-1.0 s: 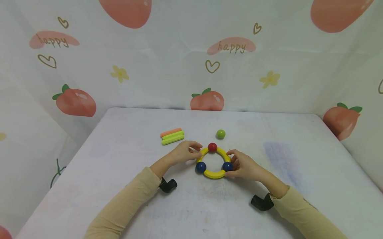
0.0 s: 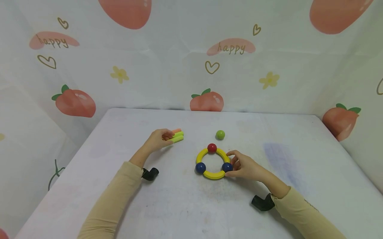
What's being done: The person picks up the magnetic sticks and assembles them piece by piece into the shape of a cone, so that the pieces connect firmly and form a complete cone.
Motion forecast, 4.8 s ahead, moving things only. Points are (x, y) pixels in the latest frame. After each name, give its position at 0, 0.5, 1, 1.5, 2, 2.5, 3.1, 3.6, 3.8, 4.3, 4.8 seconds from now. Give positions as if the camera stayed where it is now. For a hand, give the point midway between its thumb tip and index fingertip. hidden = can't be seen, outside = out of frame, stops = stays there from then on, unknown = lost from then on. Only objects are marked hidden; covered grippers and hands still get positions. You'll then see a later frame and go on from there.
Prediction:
lime green magnetic stick: (175, 139) (176, 142) (185, 134) (199, 135) (209, 135) (212, 136) (213, 137) (213, 137) (213, 138) (214, 138) (218, 138)
left hand: (171, 139) (170, 142) (182, 134) (198, 135) (208, 136) (211, 137) (213, 138) (213, 139) (212, 139) (211, 138) (200, 137)

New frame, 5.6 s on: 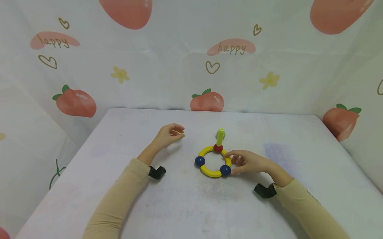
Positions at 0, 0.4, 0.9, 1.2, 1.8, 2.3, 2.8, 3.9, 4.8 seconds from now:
lime green magnetic stick: (220, 138) (223, 138) (223, 138) (223, 138) (223, 138) (223, 138) (223, 138) (225, 139) (228, 144)
lime green magnetic stick: (173, 136) (173, 136) (175, 136) (176, 139) (184, 138) (191, 140) (198, 144) (200, 148) (200, 144)
left hand: (181, 133) (176, 133) (172, 136) (172, 139) (182, 137) (189, 141) (196, 145) (199, 149) (198, 145)

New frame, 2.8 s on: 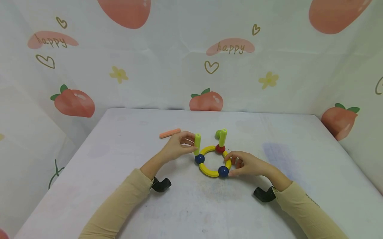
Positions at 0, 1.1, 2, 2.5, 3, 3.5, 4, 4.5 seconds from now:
lime green magnetic stick: (223, 138) (224, 139) (227, 144) (227, 144) (228, 145) (231, 148) stops
lime green magnetic stick: (197, 144) (199, 147) (199, 143) (199, 143) (200, 143) (205, 141) stops
left hand: (195, 145) (198, 149) (198, 145) (197, 144) (196, 145) (180, 135) (169, 131) (166, 132)
right hand: (226, 169) (226, 170) (221, 176) (227, 158) (223, 160) (226, 161) stops

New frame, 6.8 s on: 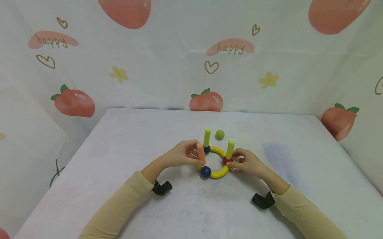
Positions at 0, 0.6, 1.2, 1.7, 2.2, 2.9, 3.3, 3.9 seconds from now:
yellow magnetic ring with red and blue balls: (213, 163) (213, 163) (213, 162) (213, 163) (213, 163) (211, 161) (207, 160) (200, 159)
lime green magnetic stick: (230, 149) (230, 149) (230, 149) (230, 149) (230, 149) (228, 152) (221, 153) (210, 157)
orange magnetic stick: (201, 154) (206, 162) (208, 162) (208, 163) (208, 163) (200, 158) (194, 154) (181, 147)
left hand: (201, 159) (205, 166) (207, 167) (204, 164) (204, 171) (197, 168) (190, 163) (182, 157)
right hand: (226, 162) (227, 162) (226, 162) (227, 163) (226, 163) (225, 165) (221, 166) (218, 162)

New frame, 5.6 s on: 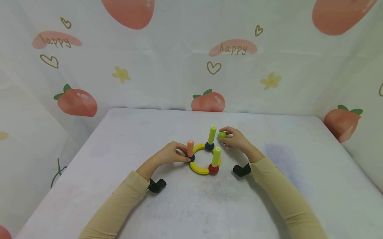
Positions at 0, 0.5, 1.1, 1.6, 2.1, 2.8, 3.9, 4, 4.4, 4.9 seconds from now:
lime green magnetic stick: (212, 135) (214, 135) (217, 135) (219, 136) (220, 137) (217, 142) (216, 146) (216, 146) hidden hidden
orange magnetic stick: (190, 149) (192, 148) (195, 147) (197, 147) (197, 147) (205, 146) stops
green magnetic ball: (222, 136) (226, 131) (228, 123) (223, 124) (223, 125) (217, 134) (215, 138) stops
left hand: (188, 158) (190, 158) (193, 157) (195, 157) (194, 151) (201, 151) stops
right hand: (219, 136) (223, 131) (226, 124) (221, 124) (221, 125) (215, 136) (218, 143) (217, 142) (212, 140) (212, 139)

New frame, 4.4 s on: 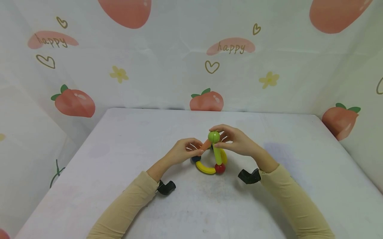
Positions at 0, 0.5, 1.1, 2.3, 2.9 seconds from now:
yellow magnetic ring with red and blue balls: (211, 159) (211, 158) (210, 149) (208, 144) (209, 142)
lime green magnetic stick: (217, 154) (218, 153) (211, 144) (204, 136) (205, 131)
orange magnetic stick: (205, 146) (205, 145) (203, 133) (204, 128) hidden
green magnetic ball: (214, 137) (214, 136) (212, 126) (210, 122) (212, 119)
left hand: (202, 150) (202, 150) (199, 143) (199, 149) (197, 143)
right hand: (211, 140) (211, 138) (208, 127) (219, 142) (220, 144)

